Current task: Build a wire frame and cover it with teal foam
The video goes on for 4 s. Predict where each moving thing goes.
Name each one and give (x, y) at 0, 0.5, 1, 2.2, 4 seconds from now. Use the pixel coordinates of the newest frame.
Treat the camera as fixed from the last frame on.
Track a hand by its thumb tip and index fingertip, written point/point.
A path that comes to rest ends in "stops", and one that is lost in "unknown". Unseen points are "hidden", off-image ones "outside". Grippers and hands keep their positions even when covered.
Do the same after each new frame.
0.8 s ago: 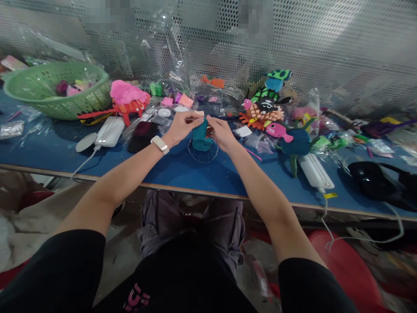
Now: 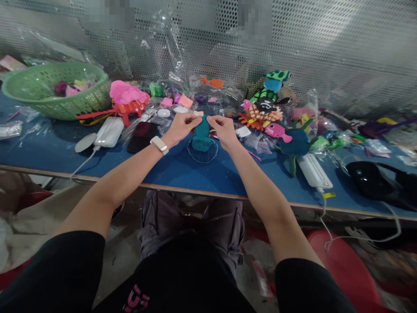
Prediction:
flat teal foam piece: (203, 128) (203, 132) (204, 129) (207, 115) (205, 115)
left hand: (206, 117)/(199, 127) (208, 121)/(202, 129) (208, 121)/(201, 129) (208, 123)/(201, 126) (209, 126)/(202, 122)
right hand: (205, 113)/(205, 124) (202, 116)/(204, 126) (205, 113)/(205, 122) (203, 124)/(209, 104) (206, 119)/(208, 103)

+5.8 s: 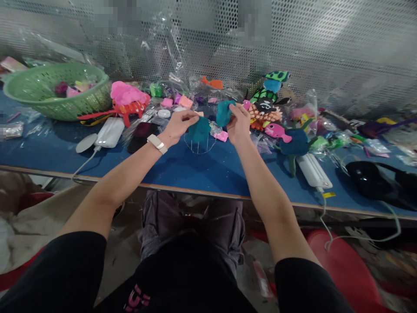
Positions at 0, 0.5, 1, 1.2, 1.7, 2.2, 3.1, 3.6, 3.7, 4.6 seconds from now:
flat teal foam piece: (224, 112) (210, 125) (212, 122) (209, 121) (208, 124) (210, 121) (209, 120) (197, 128) (199, 125) (202, 123)
wire frame with teal foam cap: (199, 134) (195, 125) (194, 118) (191, 114) (188, 113) (189, 112) (189, 112) (190, 112) (190, 112) hidden
left hand: (200, 117)/(198, 119) (193, 108)/(191, 111) (186, 102)/(186, 105) (181, 98)/(182, 100) (177, 95)/(177, 99) unknown
right hand: (228, 102)/(218, 102) (208, 118)/(209, 114) (213, 111)/(211, 113) (214, 110)/(213, 111) (204, 119)/(207, 115) (205, 115)/(209, 107) (208, 113)/(208, 110) (198, 124)/(199, 121) (199, 122)/(201, 119) (207, 114)/(207, 118)

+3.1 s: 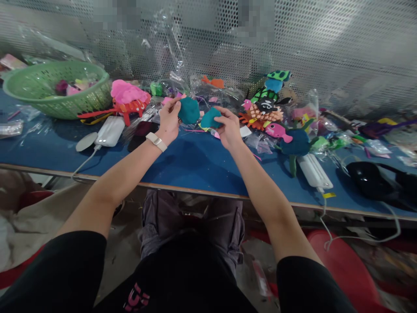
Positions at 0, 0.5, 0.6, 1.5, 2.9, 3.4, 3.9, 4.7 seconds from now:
flat teal foam piece: (210, 119) (198, 127) (200, 124) (202, 122) (204, 127) stops
wire frame with teal foam cap: (190, 111) (191, 111) (191, 111) hidden (202, 107) stops
right hand: (209, 112)/(208, 109) (198, 124)/(200, 120) (200, 121)/(202, 118) (208, 113)/(207, 117) (206, 115)/(206, 118) (206, 116)/(206, 120) (204, 116)/(205, 123) (206, 114)/(207, 124)

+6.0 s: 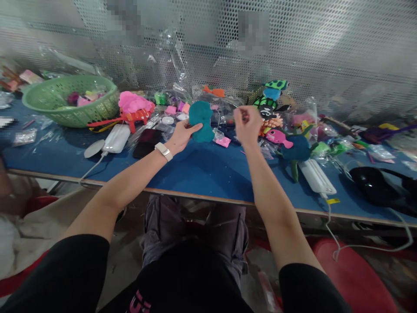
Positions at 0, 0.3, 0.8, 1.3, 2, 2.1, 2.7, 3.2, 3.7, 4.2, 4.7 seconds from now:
flat teal foam piece: (203, 134) (203, 138) (204, 141) (203, 141) (202, 142) (202, 142) (202, 142) (201, 142) (202, 141) (201, 139) (200, 130)
wire frame with teal foam cap: (201, 115) (204, 120) (206, 124) (206, 126) (205, 128) (205, 128) (202, 127) (202, 128) (202, 127) (201, 123) (202, 112)
black and white foam figure: (267, 113) (264, 113) (264, 97) (180, 120) (207, 102) (213, 101) hidden hidden hidden hidden hidden
left hand: (204, 124)/(202, 123) (206, 129)/(203, 129) (207, 132)/(204, 131) unknown
right hand: (231, 112)/(233, 114) (254, 123)/(267, 114) (263, 95)/(265, 96) (178, 117)/(177, 118) (235, 26)/(206, 91) (247, 19)/(211, 88) unknown

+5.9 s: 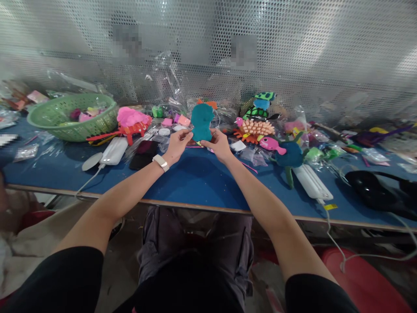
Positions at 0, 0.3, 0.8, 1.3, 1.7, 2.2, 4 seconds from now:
flat teal foam piece: (202, 134) (201, 133) (201, 134) (202, 142) (203, 144) (203, 146) (200, 142)
wire frame with teal foam cap: (203, 116) (204, 116) (204, 118) (207, 129) (208, 131) (210, 135) (206, 130)
black and white foam figure: hidden hidden hidden (254, 118) (256, 110) (190, 130) hidden
left hand: (197, 132)/(193, 134) (196, 131)/(193, 135) (199, 137)/(193, 134) (200, 142)/(196, 140) (199, 144)/(196, 142) (200, 145)/(197, 142) (197, 142)/(195, 140)
right hand: (198, 141)/(205, 133) (199, 140)/(205, 135) (205, 131)/(210, 132) (252, 122)/(248, 120) (263, 108)/(266, 100) (194, 120)/(191, 108) (231, 100)/(233, 97)

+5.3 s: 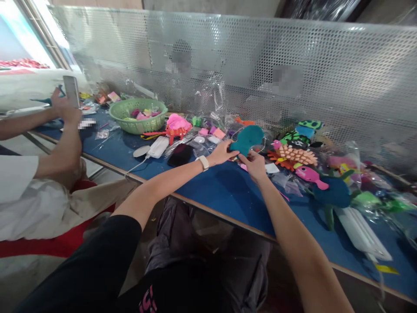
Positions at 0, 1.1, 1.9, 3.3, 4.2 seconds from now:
left hand: (241, 153)/(237, 148) (242, 150)/(236, 150) (237, 144)/(231, 147) (243, 154)/(233, 147) (240, 153)/(233, 142)
right hand: (236, 154)/(240, 155) (242, 154)/(244, 155) (245, 151)/(247, 151) (246, 150)/(247, 151) (248, 146)/(248, 150)

